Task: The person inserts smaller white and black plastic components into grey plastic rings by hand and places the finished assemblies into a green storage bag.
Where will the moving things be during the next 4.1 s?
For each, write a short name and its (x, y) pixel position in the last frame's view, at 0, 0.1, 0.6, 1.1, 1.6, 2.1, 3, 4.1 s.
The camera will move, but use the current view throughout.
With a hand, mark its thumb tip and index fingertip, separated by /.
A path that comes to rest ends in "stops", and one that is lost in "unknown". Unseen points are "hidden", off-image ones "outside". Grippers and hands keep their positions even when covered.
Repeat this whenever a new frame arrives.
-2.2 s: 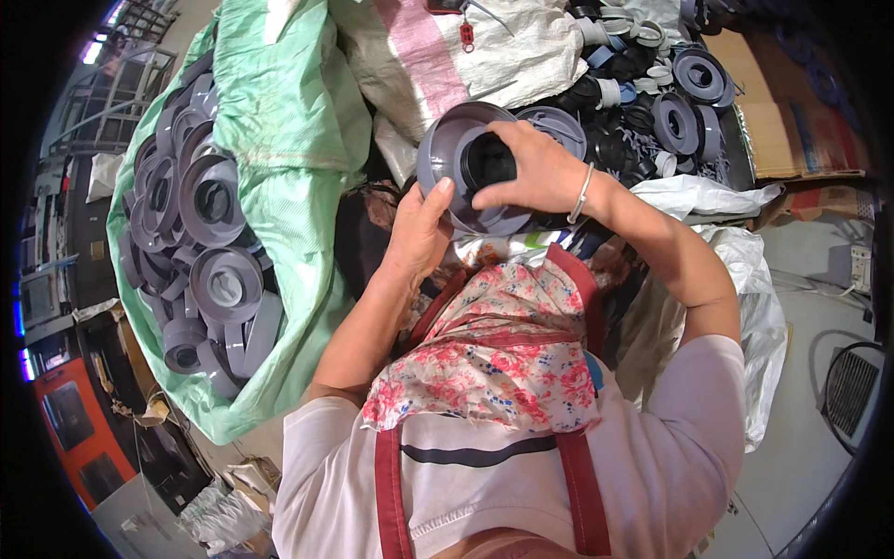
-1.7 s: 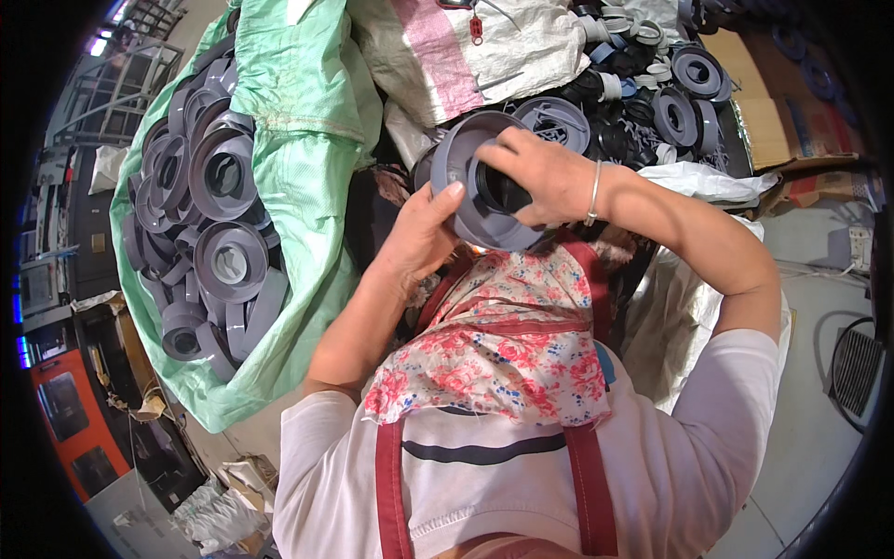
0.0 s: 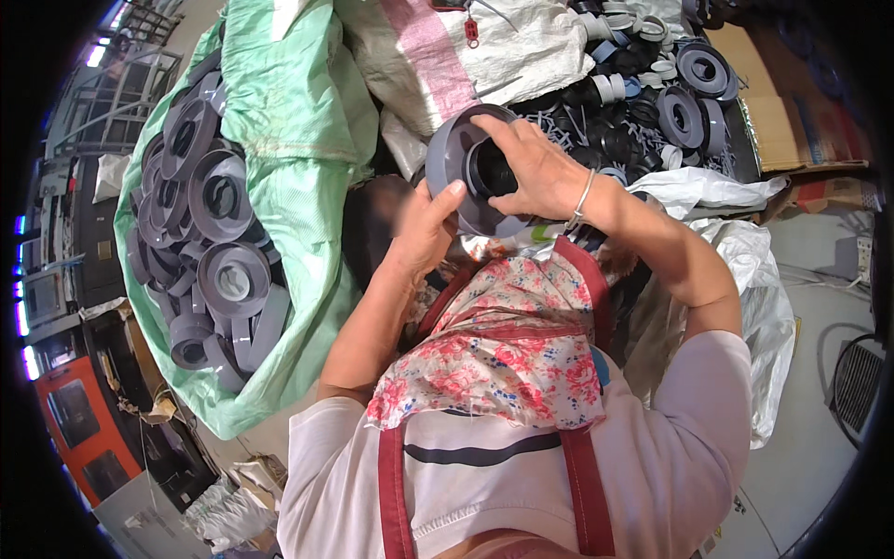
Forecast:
grey plastic ring: (481, 169) (480, 186) (480, 205) (473, 203) (433, 183) (135, 164) hidden hidden
grey plastic ring: (417, 195) (417, 195) (417, 195) (417, 195) (440, 193) (453, 193) (474, 210) (351, 161)
black plastic insert: (493, 166) (490, 187) (488, 204) (471, 198) (451, 191) (135, 164) hidden hidden
black plastic insert: hidden hidden hidden hidden hidden hidden (484, 207) (367, 159)
left hand: (455, 177)/(469, 165) (450, 192)/(466, 178) (443, 209)/(462, 191) (487, 239)/(476, 197) (446, 226)/(417, 188) (446, 165)/(419, 132) (457, 216)/(459, 203) (369, 242)/(312, 207)
right hand: (499, 196)/(488, 132) (507, 212)/(479, 160) (498, 234)/(471, 178) (470, 214)/(469, 181) (501, 124)/(489, 133) (545, 199)/(545, 177) (485, 234)/(481, 179) (513, 172)/(524, 186)

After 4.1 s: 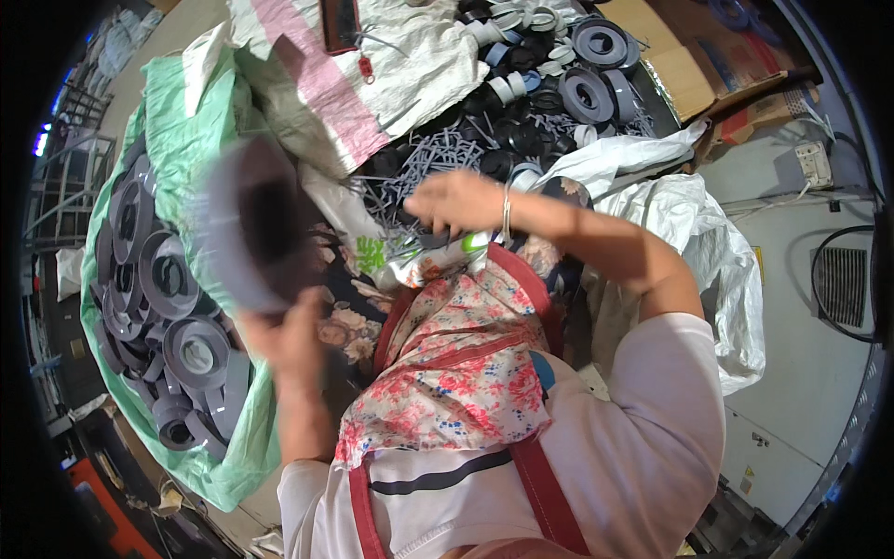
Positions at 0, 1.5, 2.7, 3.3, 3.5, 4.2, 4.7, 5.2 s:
grey plastic ring: (585, 95) (367, 204) (385, 211) (85, 323) hidden hidden hidden hidden
grey plastic ring: (617, 95) (617, 95) (617, 95) (445, 175) (392, 219) (404, 198) (410, 220) (346, 212)
white plastic insert: hidden (497, 92) (379, 215) hidden hidden hidden hidden hidden
black plastic insert: hidden hidden hidden hidden hidden (406, 186) (407, 224) (363, 206)
left hand: (293, 294)/(237, 274) (357, 184)/(356, 184) (357, 245)/(356, 224) (304, 213)/(265, 187) (363, 207)/(374, 205) (371, 199)/(388, 192) (364, 238)/(383, 222) (356, 266)/(332, 235)
right hand: (415, 194)/(434, 205) (494, 103)/(501, 89) (381, 248)/(399, 200) (444, 219)/(435, 192) (413, 214)/(409, 198) (416, 213)/(409, 182) (432, 249)/(382, 204) (397, 196)/(425, 236)

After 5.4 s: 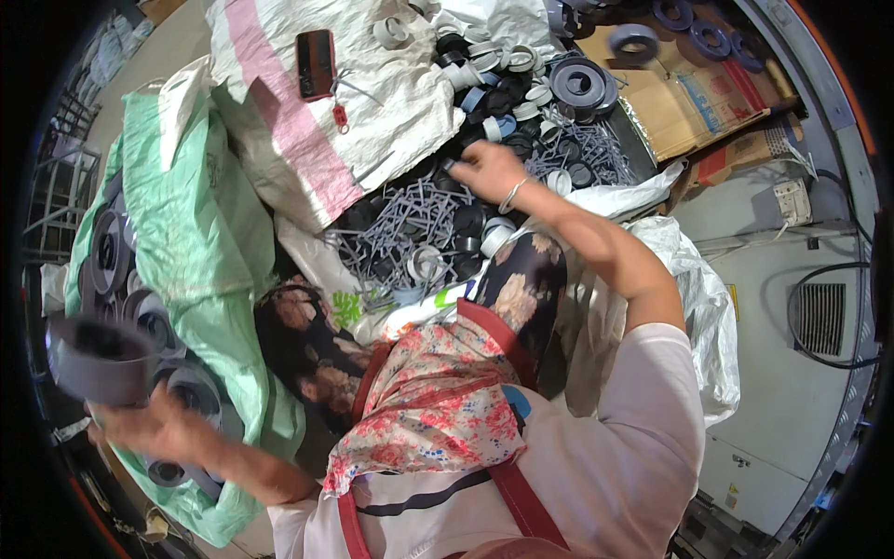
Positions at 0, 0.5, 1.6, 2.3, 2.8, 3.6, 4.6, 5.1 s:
grey plastic ring: (577, 84) (580, 91) (342, 227) (361, 261) (321, 295) hidden hidden hidden
grey plastic ring: (599, 96) (599, 96) (599, 96) (599, 96) (599, 96) (367, 269) (396, 265) (369, 248)
white plastic insert: (493, 129) (493, 129) (502, 132) (390, 250) (351, 272) hidden hidden hidden
black plastic insert: hidden hidden hidden hidden hidden hidden (381, 297) (344, 301)
left hand: (151, 378)/(107, 392) (308, 250)/(279, 221) (336, 251)/(336, 244) (361, 279)/(366, 259) (357, 321)/(343, 289) (342, 265)/(348, 260) (346, 309)/(362, 297) (330, 335)/(328, 307)
right hand: (454, 170)/(469, 163) (592, 102)/(619, 121) (492, 133)/(504, 133) (408, 271)/(373, 219) (365, 289)/(371, 285) (395, 281)/(386, 256) (409, 311)/(359, 289) (364, 321)/(376, 280)

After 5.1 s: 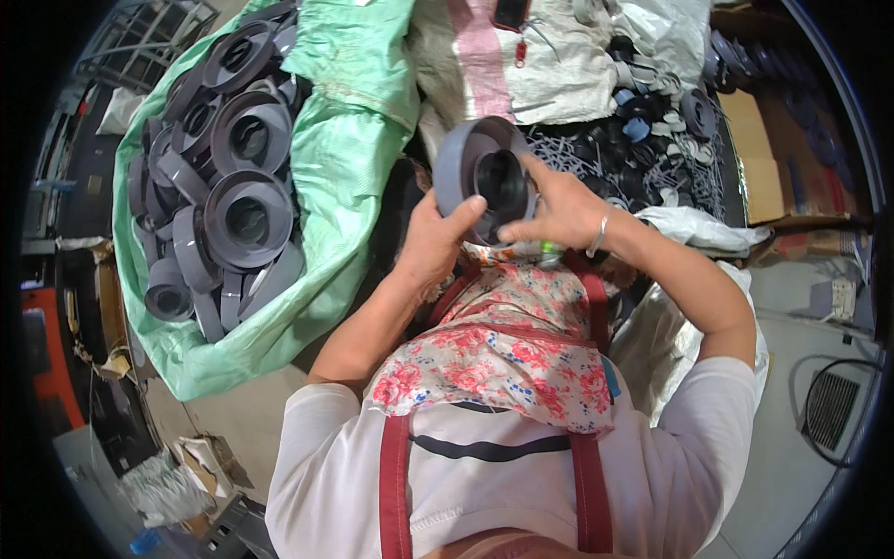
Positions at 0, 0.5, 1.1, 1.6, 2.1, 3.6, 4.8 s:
grey plastic ring: (483, 179) (159, 120) hidden hidden hidden hidden hidden
black plastic insert: (500, 183) (144, 148) hidden hidden hidden hidden hidden
left hand: (486, 200)/(483, 181) (361, 176)/(292, 126) (434, 257)/(435, 232) (410, 291)/(412, 269) (444, 260)/(436, 273) unknown
right hand: (508, 211)/(525, 186) (569, 241)/(569, 211) (647, 307)/(640, 269) (656, 300)/(635, 279) (624, 329)/(624, 319) (489, 135)/(500, 149) (440, 196)/(461, 210)

